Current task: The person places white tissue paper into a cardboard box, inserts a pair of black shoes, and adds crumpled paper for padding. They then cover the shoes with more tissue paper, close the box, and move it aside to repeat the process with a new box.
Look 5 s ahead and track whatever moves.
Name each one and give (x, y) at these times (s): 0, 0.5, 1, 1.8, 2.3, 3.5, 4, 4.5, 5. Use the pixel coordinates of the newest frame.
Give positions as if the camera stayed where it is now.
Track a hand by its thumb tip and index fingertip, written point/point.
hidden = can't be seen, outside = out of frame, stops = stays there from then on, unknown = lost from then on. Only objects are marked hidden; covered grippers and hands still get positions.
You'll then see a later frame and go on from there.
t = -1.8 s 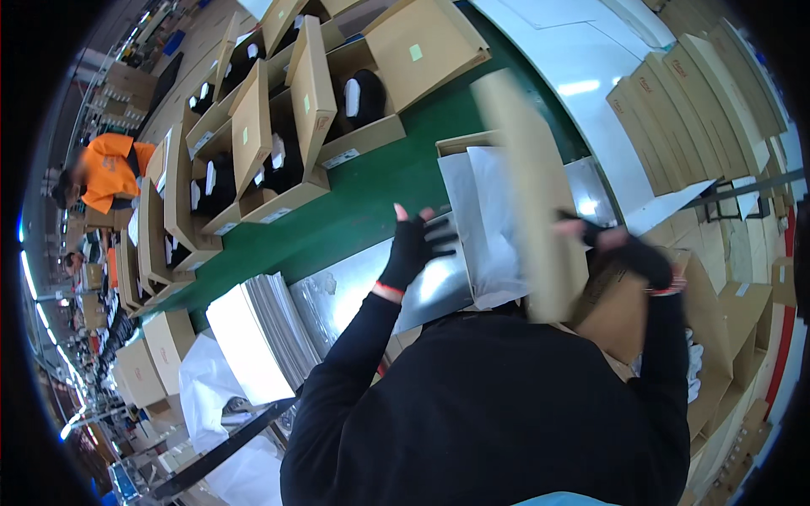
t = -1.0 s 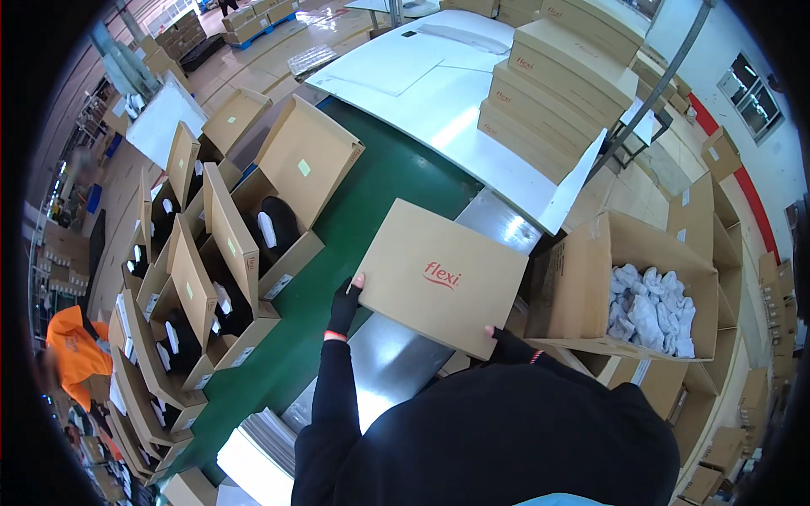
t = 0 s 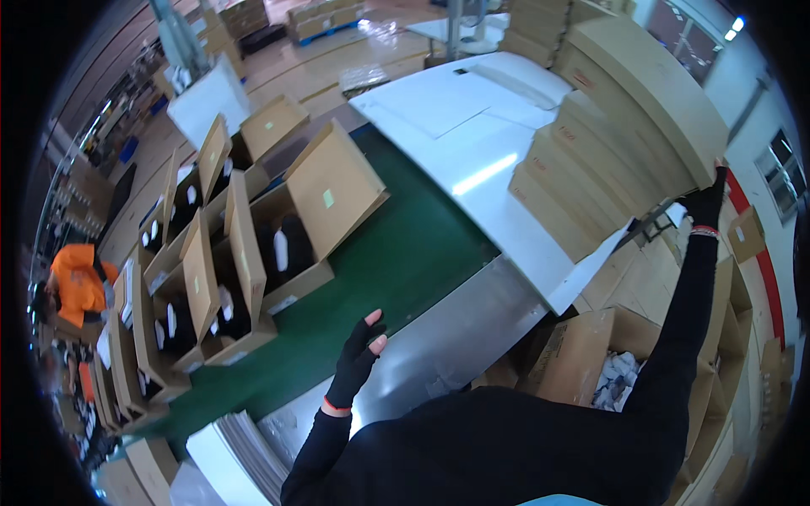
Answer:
cardboard shoe box with flexi logo: (645, 95) (644, 123) stops
cardboard shoe box with green sticker: (294, 240) (301, 235) (339, 283) (382, 412) stops
black ankle boot: hidden hidden (306, 305) (360, 343) (271, 421) (283, 425) stops
black ankle boot: (290, 247) (290, 247) (290, 247) (413, 351) (419, 351) (326, 394) (317, 413) (308, 401) (308, 401)
left hand: (383, 339)/(377, 311) (314, 295)/(299, 279) (368, 329)/(362, 325) (363, 365)/(348, 340) (259, 452)/(236, 435) outside outside unknown
right hand: (713, 169)/(697, 154) (672, 184)/(685, 164) (467, 332)/(455, 308) (397, 367)/(406, 345) (432, 339)/(428, 338) (311, 417)/(308, 413) (315, 463)/(314, 463) outside outside

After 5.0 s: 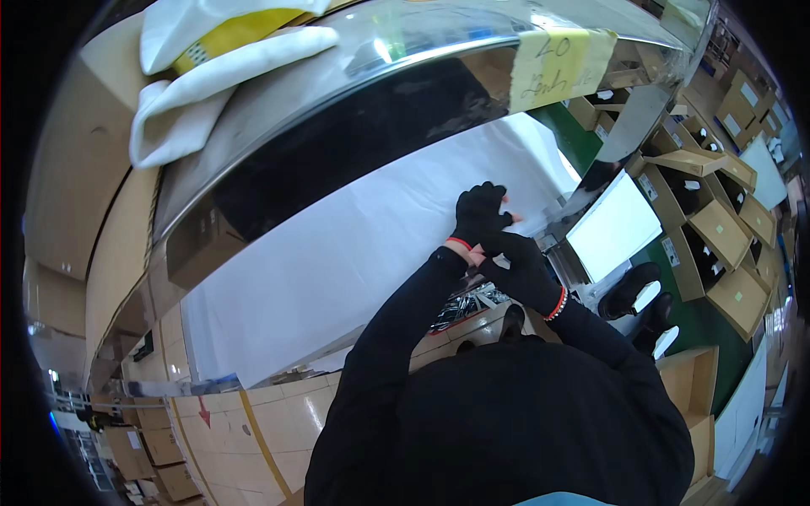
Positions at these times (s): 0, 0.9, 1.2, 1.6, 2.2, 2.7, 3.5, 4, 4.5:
cardboard shoe box with green sticker: (686, 405) (686, 405) (686, 405) (686, 405) (686, 405) (691, 423) (671, 422) stops
large white tissue sheet: (367, 247) (405, 247) (420, 255) (531, 313) (720, 425) hidden (764, 417) hidden (750, 434)
left hand: (513, 209)/(501, 203) (313, 288)/(289, 258) (433, 341)/(448, 316) (474, 176)/(470, 173) (631, 259)/(623, 192) (710, 412)/(735, 371) (752, 398)/(765, 382) (737, 381)/(732, 384) (742, 328)/(747, 317)
right hand: (482, 261)/(481, 251) (469, 213)/(460, 207) (473, 289)/(455, 245) (606, 374)/(594, 348) (713, 472)/(715, 470) (713, 486)/(724, 458) (708, 478)/(715, 452) outside/(703, 494) unknown

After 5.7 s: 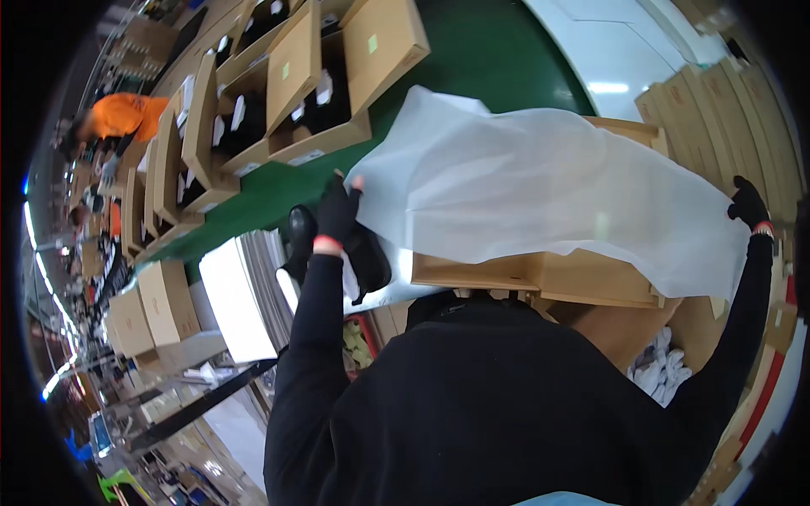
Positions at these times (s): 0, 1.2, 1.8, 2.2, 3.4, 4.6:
black ankle boot: (299, 247) (299, 247) (299, 247) (297, 255) (500, 194) (499, 190)
large white tissue sheet: (544, 190) (504, 198) (491, 189) (495, 207) (527, 208) (545, 222)
left hand: (360, 187)/(343, 179) (428, 267)/(420, 253) (433, 250)/(416, 216) (328, 288)/(298, 274) (437, 237)/(428, 205) (397, 179)/(389, 181)
right hand: (738, 210)/(741, 173) (528, 235)/(510, 172) (515, 220)/(501, 157) (517, 242)/(500, 178) (524, 183)/(503, 188) (612, 218)/(639, 195)

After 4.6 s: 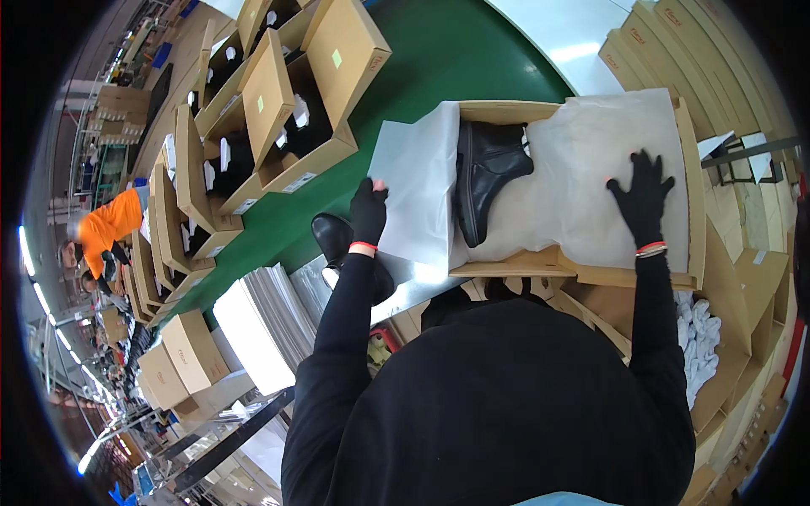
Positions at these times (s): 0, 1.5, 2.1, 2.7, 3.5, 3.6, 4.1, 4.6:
black ankle boot: (344, 250) (344, 250) (344, 250) (344, 250) (346, 268) (336, 270) (475, 223) hidden
large white tissue sheet: (538, 196) (493, 184) (511, 171) (537, 188) (527, 202) (536, 202) (538, 199) (480, 210)
stiff white paper sheet: (251, 338) (251, 338) (253, 340) (427, 199) (443, 205) stops
left hand: (385, 185)/(378, 189) (360, 258)/(343, 235) (230, 337)/(221, 349) (403, 181)/(387, 162) (349, 282)/(330, 255) (322, 287)/(311, 257) (450, 236)/(449, 203) (437, 202)/(423, 173)
right hand: (606, 178)/(628, 149) (477, 232)/(459, 172) (580, 134)/(607, 112) (602, 159)/(614, 127) (572, 194)/(575, 151) (579, 185)/(577, 142) (605, 173)/(580, 136) (444, 255)/(448, 194)

